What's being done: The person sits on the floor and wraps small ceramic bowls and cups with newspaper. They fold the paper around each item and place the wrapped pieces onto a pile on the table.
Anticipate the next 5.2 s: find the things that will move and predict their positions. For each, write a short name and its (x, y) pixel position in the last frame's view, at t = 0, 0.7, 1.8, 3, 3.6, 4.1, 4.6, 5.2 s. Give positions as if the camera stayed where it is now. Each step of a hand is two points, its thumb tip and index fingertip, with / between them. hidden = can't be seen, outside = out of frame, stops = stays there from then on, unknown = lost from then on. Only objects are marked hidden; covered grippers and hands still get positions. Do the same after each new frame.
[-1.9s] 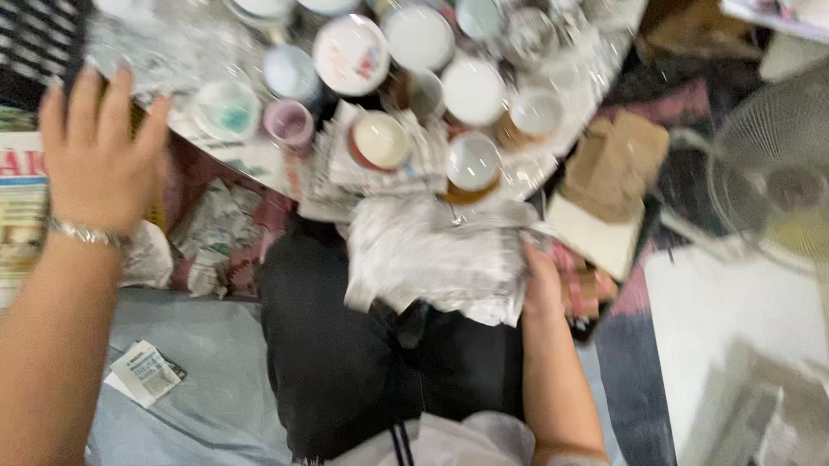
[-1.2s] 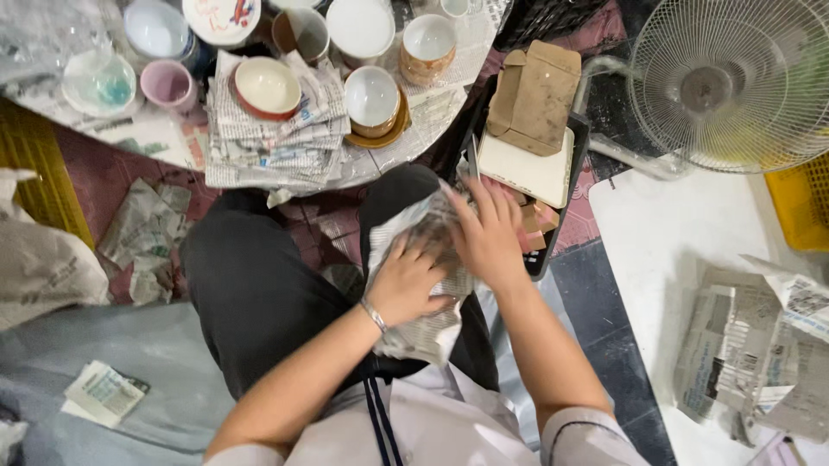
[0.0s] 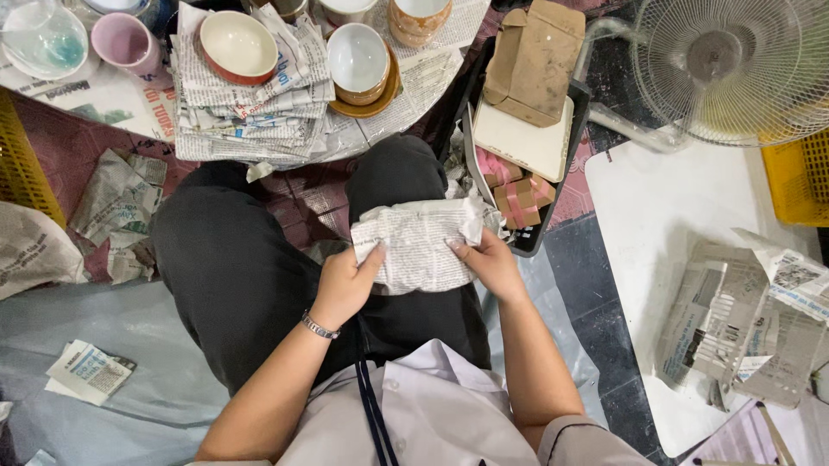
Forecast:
black-and-white newspaper sheet with blue headline: (417, 246) (412, 244) (412, 249) (421, 256) (414, 273) (412, 291) (405, 263) (403, 253)
left hand: (383, 253)/(381, 252) (376, 252)/(356, 205) (420, 280)/(387, 220) (406, 278)/(402, 235) (412, 323)/(430, 301) (408, 320)/(419, 316) (395, 328)/(404, 307) (400, 266)/(368, 266)
right hand: (455, 247)/(453, 233) (455, 235)/(468, 196) (468, 229)/(474, 203) (477, 276)/(480, 293) (448, 336)/(439, 316) (464, 297)/(440, 295) (448, 276)/(448, 271) (440, 235)/(469, 214)

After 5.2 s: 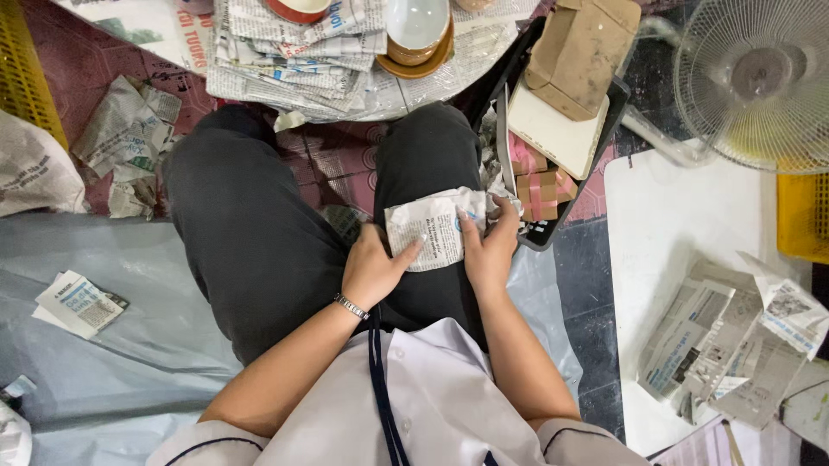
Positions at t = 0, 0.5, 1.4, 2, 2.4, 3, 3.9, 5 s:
black-and-white newspaper sheet with blue headline: (438, 229) (431, 225) (252, 33) (266, 7) (306, 27) stops
red bowl with cream interior: (298, 8) (298, 8) (306, 19) (317, 28) (308, 5) outside stops
newspaper sheet with colorful green picture: hidden hidden outside outside outside outside outside (349, 180)
left hand: (420, 243)/(385, 239) (401, 246)/(391, 235) (230, 62)/(216, 45) (282, 45)/outside (305, 86)/(294, 62) (395, 216)/(384, 199) (411, 219)/(410, 196) (356, 199)/(339, 151)
right hand: (463, 217)/(495, 200) (464, 215)/(490, 196) (327, 80)/(314, 58) (334, 78)/(318, 60) (336, 89)/(325, 38) outside outside (363, 190)/(368, 174)

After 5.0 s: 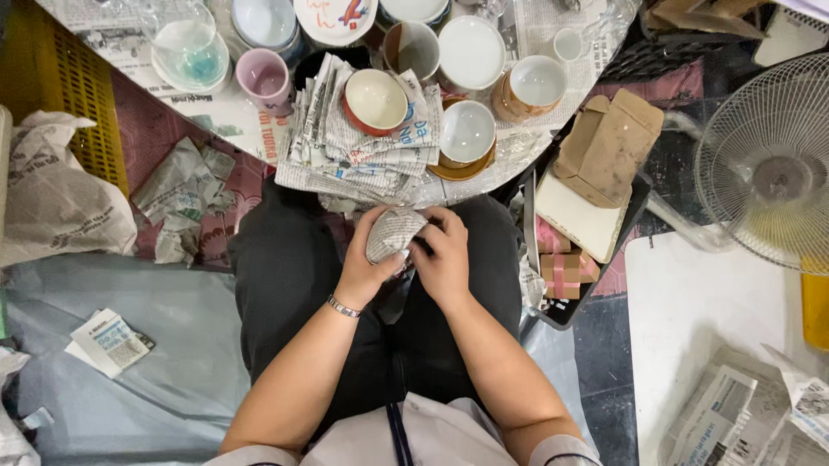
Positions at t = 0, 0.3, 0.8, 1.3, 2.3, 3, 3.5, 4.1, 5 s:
newspaper sheet with colorful green picture: (395, 234) (382, 221) (381, 225) (385, 219) (391, 221) (384, 250) (375, 252) (389, 260) (385, 252)
tan patterned bowl with white interior: hidden hidden hidden hidden hidden hidden hidden (403, 247) (380, 248)
left hand: (403, 255)/(389, 208) (338, 206)/(373, 189) (341, 218)/(356, 182) (387, 236)/(369, 186) (384, 227)/(375, 186) (322, 200)/(372, 185) (340, 202)/(383, 197) (348, 193)/(388, 190) (350, 200)/(385, 196)
right hand: (407, 244)/(414, 231) (435, 247)/(439, 244) (431, 261)/(439, 234) (395, 236)/(402, 211) (401, 242)/(418, 217) (384, 336)/(379, 332) (425, 243)/(417, 226) (456, 215)/(453, 210) (406, 275)/(390, 256)

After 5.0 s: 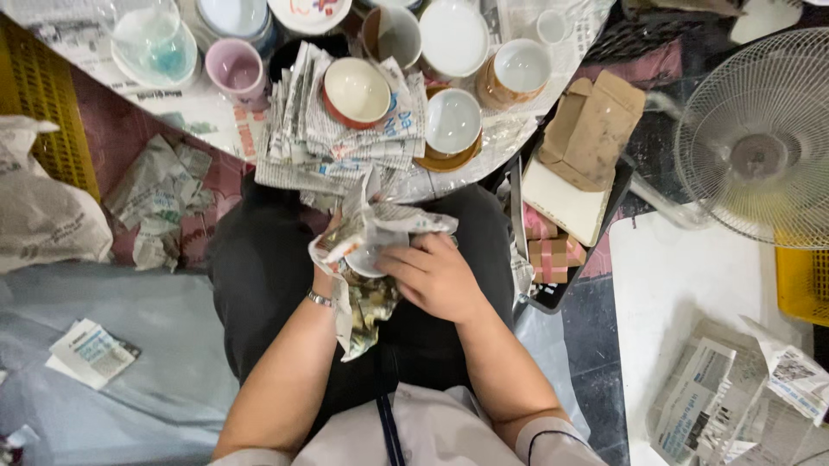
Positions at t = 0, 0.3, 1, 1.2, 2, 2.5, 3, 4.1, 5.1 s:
newspaper sheet with colorful green picture: (373, 256) (368, 263) (384, 271) (402, 274) (420, 254) (445, 259) (448, 292) (395, 300) (462, 320)
tan patterned bowl with white interior: (368, 255) (374, 244) outside outside outside hidden hidden hidden hidden
left hand: (334, 205)/(371, 198) (330, 216)/(360, 208) (383, 222)/(409, 221) (394, 218)/(410, 224) (393, 210)/(404, 210) (405, 232)/(405, 220) (445, 321)/(402, 289) (337, 305)/(324, 256) (377, 330)/(413, 320)
right hand: (395, 281)/(378, 263) (401, 277)/(388, 262) (543, 3)/outside outside (443, 49)/outside (454, 322)/(480, 288) (499, 344)/(525, 331) (412, 380)/(398, 349) (509, 356)/(495, 330)

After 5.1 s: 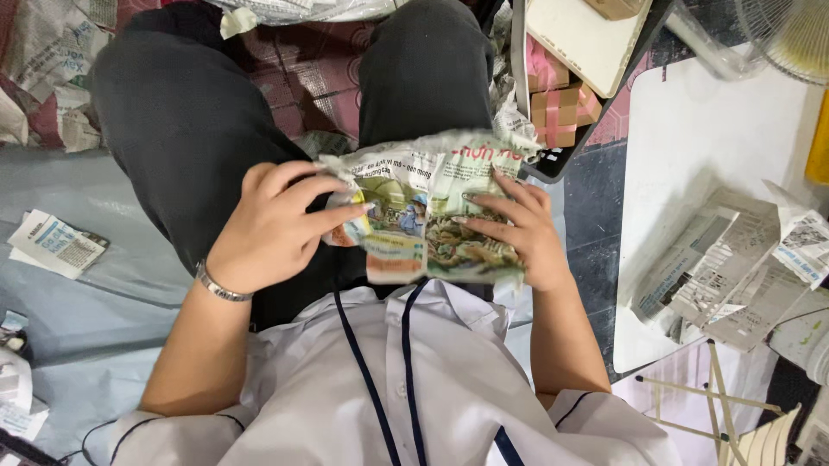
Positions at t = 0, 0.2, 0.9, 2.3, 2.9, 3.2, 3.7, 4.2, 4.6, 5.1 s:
newspaper sheet with colorful green picture: (425, 210) (428, 198) (432, 169) (450, 157) (432, 157) (431, 156) (448, 157) (433, 181) (440, 186) (427, 188)
left hand: (320, 222)/(360, 209) (345, 222)/(360, 196) (370, 194)/(358, 159) (370, 146)/(365, 97) (425, 186)/(414, 125) (435, 192)/(418, 126) (438, 194)/(439, 136) (446, 208)/(451, 145) (443, 211)/(461, 149) (430, 247)/(476, 201)
right hand: (481, 251)/(468, 222) (498, 236)/(474, 216) (499, 168)/(514, 155) (521, 190)/(504, 149) (481, 164)/(498, 120) (481, 162)/(495, 120) (503, 158)/(501, 144) (481, 252)/(476, 236) (478, 273)/(466, 274) (463, 251)/(502, 230)

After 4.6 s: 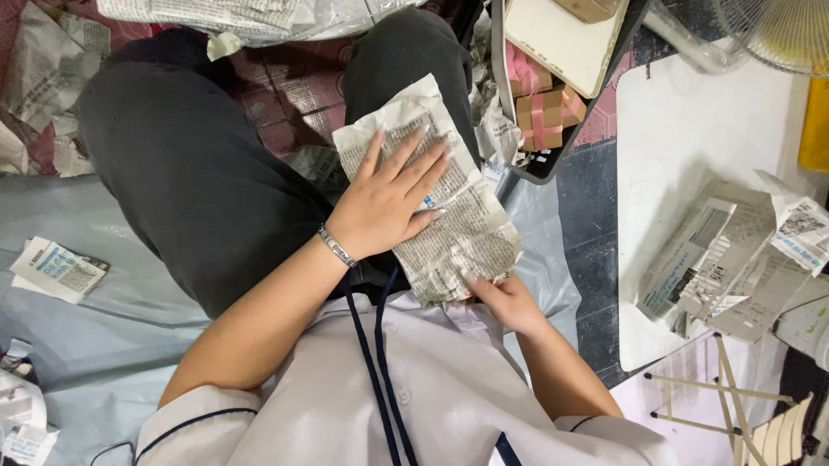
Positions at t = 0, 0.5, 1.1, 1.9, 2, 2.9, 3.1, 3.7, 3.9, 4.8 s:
newspaper sheet with colorful green picture: (430, 194) (416, 196) (426, 205) (425, 208) (427, 205) (425, 204) (424, 205) (419, 208) (415, 219) (418, 215)
left hand: (434, 219)/(448, 157) (423, 255)/(466, 207) (402, 228)/(425, 185) (385, 236)/(401, 211) (383, 238)/(394, 207) (387, 180)/(383, 168) (379, 182)/(379, 173) (375, 199)/(373, 193) (379, 204)/(379, 199) (374, 221)/(377, 214)
right hand: (472, 279)/(461, 280) (456, 257)/(491, 234) (457, 228)/(455, 223) (458, 207)/(464, 194) (455, 199)/(473, 181) (469, 206)/(488, 191) (460, 213)/(501, 179) (456, 210)/(484, 170) stops

